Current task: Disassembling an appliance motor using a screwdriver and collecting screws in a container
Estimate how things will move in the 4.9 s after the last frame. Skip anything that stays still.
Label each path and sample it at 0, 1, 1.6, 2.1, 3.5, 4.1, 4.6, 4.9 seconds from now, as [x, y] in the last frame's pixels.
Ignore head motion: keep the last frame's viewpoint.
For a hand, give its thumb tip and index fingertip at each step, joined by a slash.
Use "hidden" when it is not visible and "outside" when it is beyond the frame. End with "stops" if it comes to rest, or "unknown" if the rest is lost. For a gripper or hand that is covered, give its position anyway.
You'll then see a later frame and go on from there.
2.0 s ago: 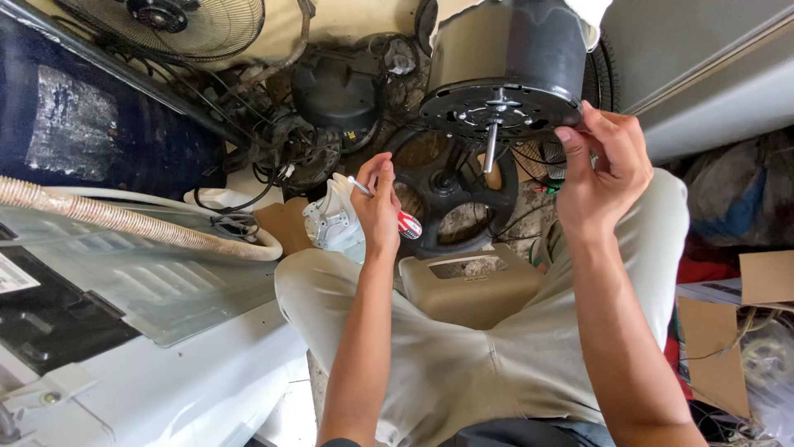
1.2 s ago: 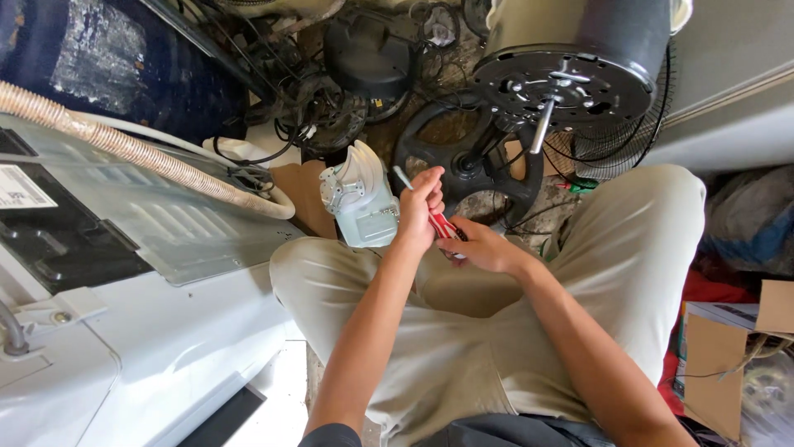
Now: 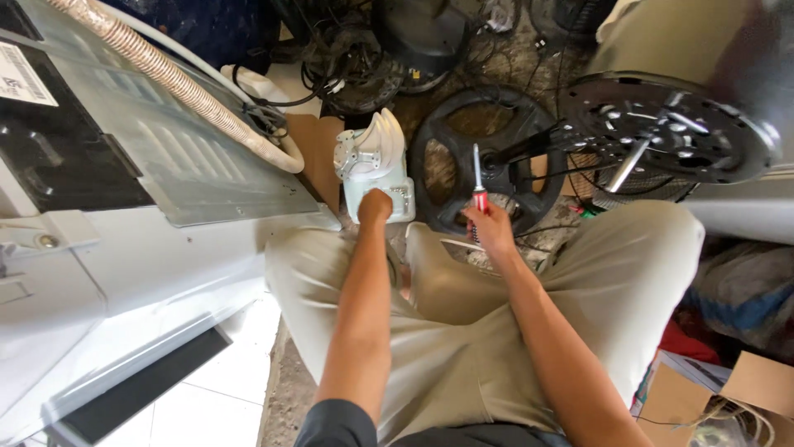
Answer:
red-handled screwdriver: [480, 196] [475, 203] [484, 194] [497, 180] [490, 205] [494, 211] [497, 208] [499, 208]
clear plastic container: [382, 199] [374, 189] [387, 165] [455, 168] [474, 165] [484, 163] stops
left hand: [388, 195]/[390, 198] [396, 233]/[387, 217] [377, 183]/[379, 181] [414, 187]/[421, 182] [463, 201]/[457, 201] [466, 198]/[466, 193] [465, 174]/[464, 172] [461, 173]/[468, 160]
right hand: [463, 211]/[465, 218] [468, 221]/[469, 224] [472, 212]/[476, 218] [469, 201]/[476, 199] [473, 215]/[484, 218] stops

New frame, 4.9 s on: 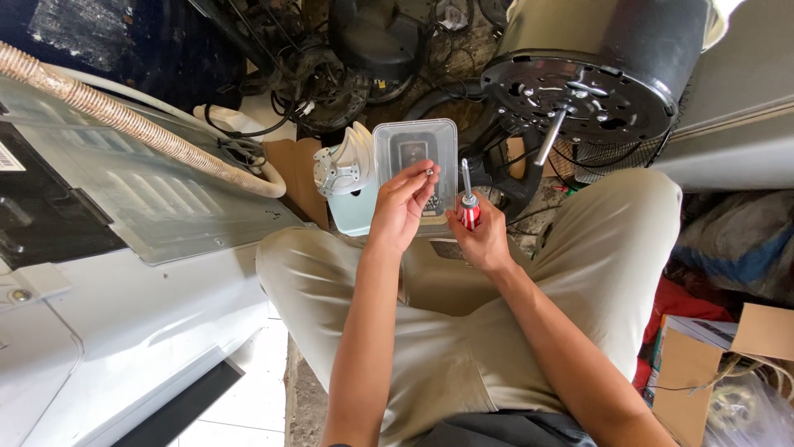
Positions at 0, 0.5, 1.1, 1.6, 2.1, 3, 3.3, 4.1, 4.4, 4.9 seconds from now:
left hand: [425, 177]/[430, 162] [407, 176]/[418, 170] [442, 193]/[426, 205] [433, 193]/[429, 198] [424, 188]/[430, 184] [427, 202]/[430, 197] [430, 200]/[435, 195] [433, 202]/[436, 200] [437, 200]/[433, 204] [423, 179]/[418, 189]

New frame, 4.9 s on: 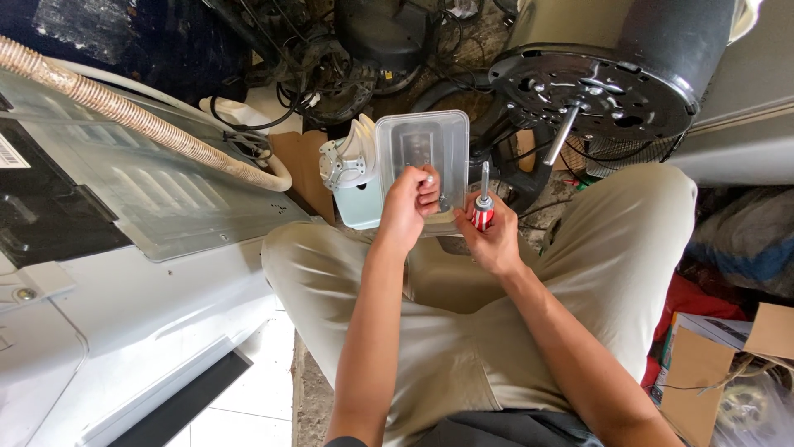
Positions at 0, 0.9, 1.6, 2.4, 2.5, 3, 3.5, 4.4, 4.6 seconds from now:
small bunch of metal screws: [429, 180] [422, 180] hidden hidden hidden hidden [412, 176] hidden hidden
left hand: [428, 176]/[424, 186] [406, 161]/[415, 169] [446, 189]/[444, 210] [442, 202]/[445, 201] [433, 207]/[441, 197] [449, 200]/[439, 198] [412, 170]/[411, 180] [441, 200]/[447, 199] [446, 204]/[445, 199]

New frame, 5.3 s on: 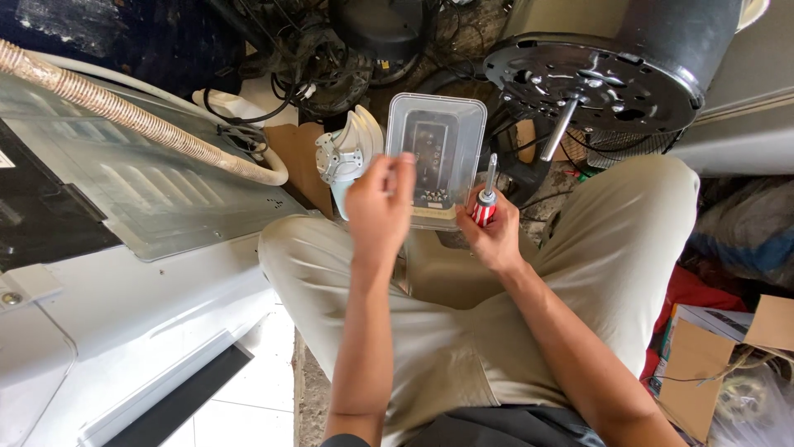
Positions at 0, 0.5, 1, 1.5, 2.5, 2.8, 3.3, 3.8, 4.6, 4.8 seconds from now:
red-handled screwdriver: [486, 200] [483, 185] [483, 190] [479, 190] [481, 191] [478, 191] [481, 198] [469, 254] [460, 273] [462, 272]
clear plastic container: [434, 156] [406, 150] [344, 141] [342, 153] [349, 158] [344, 151] [327, 160] [340, 167] [373, 168] [381, 162]
left hand: [410, 158]/[411, 178] [371, 185]/[361, 200] [351, 187]/[352, 213] [356, 196]/[359, 224] [364, 201]/[360, 233] [356, 190]/[354, 223] [348, 196]/[343, 226] [360, 206]/[354, 234] [380, 205]/[378, 238] [383, 203]/[383, 234]
right hand: [458, 211]/[468, 220] [440, 204]/[455, 212] [457, 201]/[460, 214] [454, 201]/[458, 214] [456, 202]/[460, 216] [454, 201]/[459, 217] [457, 206]/[461, 219] [451, 239]/[463, 248] [441, 242]/[445, 242] [444, 241]/[448, 242]

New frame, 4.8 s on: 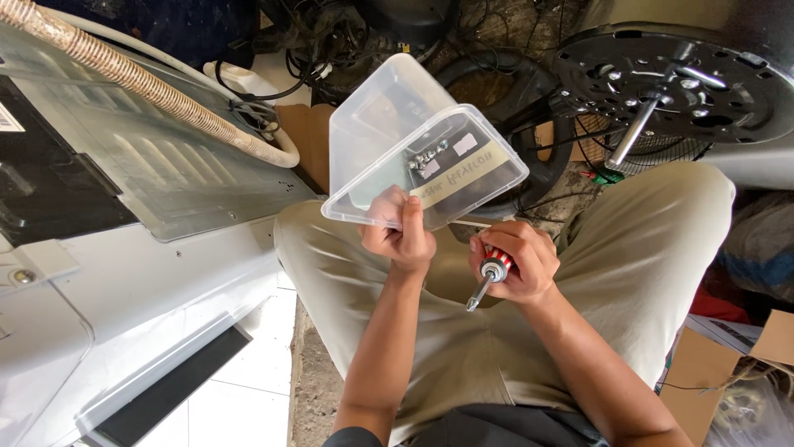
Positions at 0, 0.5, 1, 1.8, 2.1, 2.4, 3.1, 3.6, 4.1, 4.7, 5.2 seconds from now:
red-handled screwdriver: [494, 271] [499, 270] [501, 270] [497, 272] [493, 267] [484, 251] [486, 168] [465, 159] [464, 157] [452, 157] [451, 158]
clear plastic container: [416, 149] [420, 147] [419, 145] [435, 144] [442, 141] [455, 143] [484, 138] [474, 138] [473, 140] [467, 143] [466, 144]
left hand: [415, 193]/[412, 225] [417, 196]/[407, 225] [413, 196]/[400, 224] [417, 198]/[407, 225] [419, 197]/[412, 225] [421, 195]/[416, 222] [439, 187]/[428, 200] [436, 187]/[427, 199] [438, 186]/[425, 198] [431, 184]/[418, 196] [432, 185]/[417, 194]
right hand: [476, 237]/[481, 238] [481, 235]/[486, 238] [482, 236]/[488, 238] [481, 237]/[486, 238] [474, 235]/[481, 231] [469, 227]/[471, 220] [475, 198]/[492, 199] [466, 192]/[470, 184] [459, 188]/[458, 182] [444, 190]/[450, 181] [449, 193]/[447, 184]

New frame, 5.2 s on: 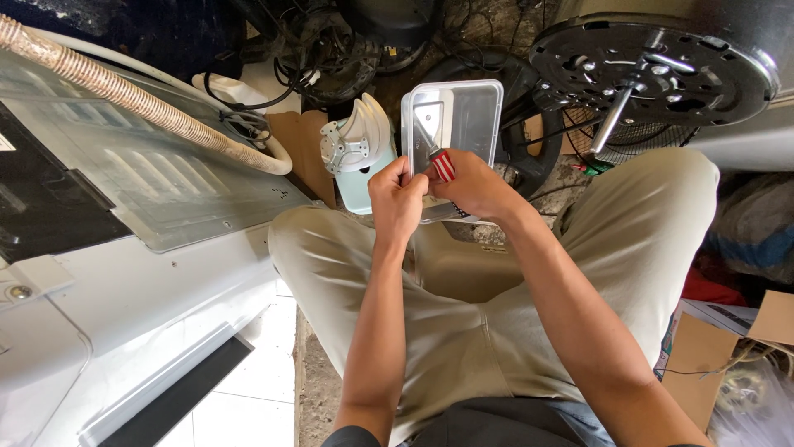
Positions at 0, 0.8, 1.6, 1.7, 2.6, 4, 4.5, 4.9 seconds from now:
red-handled screwdriver: [438, 158] [451, 168] [462, 192] [464, 190] [550, 214] [540, 239] [549, 234] [555, 232]
clear plastic container: [452, 143] [460, 148] [458, 153] [459, 153] [445, 170] [441, 171] [387, 141] [431, 149]
left hand: [421, 185]/[406, 194] [423, 189]/[413, 198] [420, 192]/[408, 199] [421, 192]/[407, 200] [402, 217]/[375, 228] [402, 216]/[377, 230] [402, 191]/[371, 214] [411, 203]/[392, 214]
right hand: [438, 192]/[436, 183] [449, 209]/[448, 196] [447, 222]/[459, 215] [449, 221]/[460, 212] [479, 242]/[518, 240] [488, 222]/[522, 237] [502, 217]/[520, 242] [514, 215]/[532, 238]

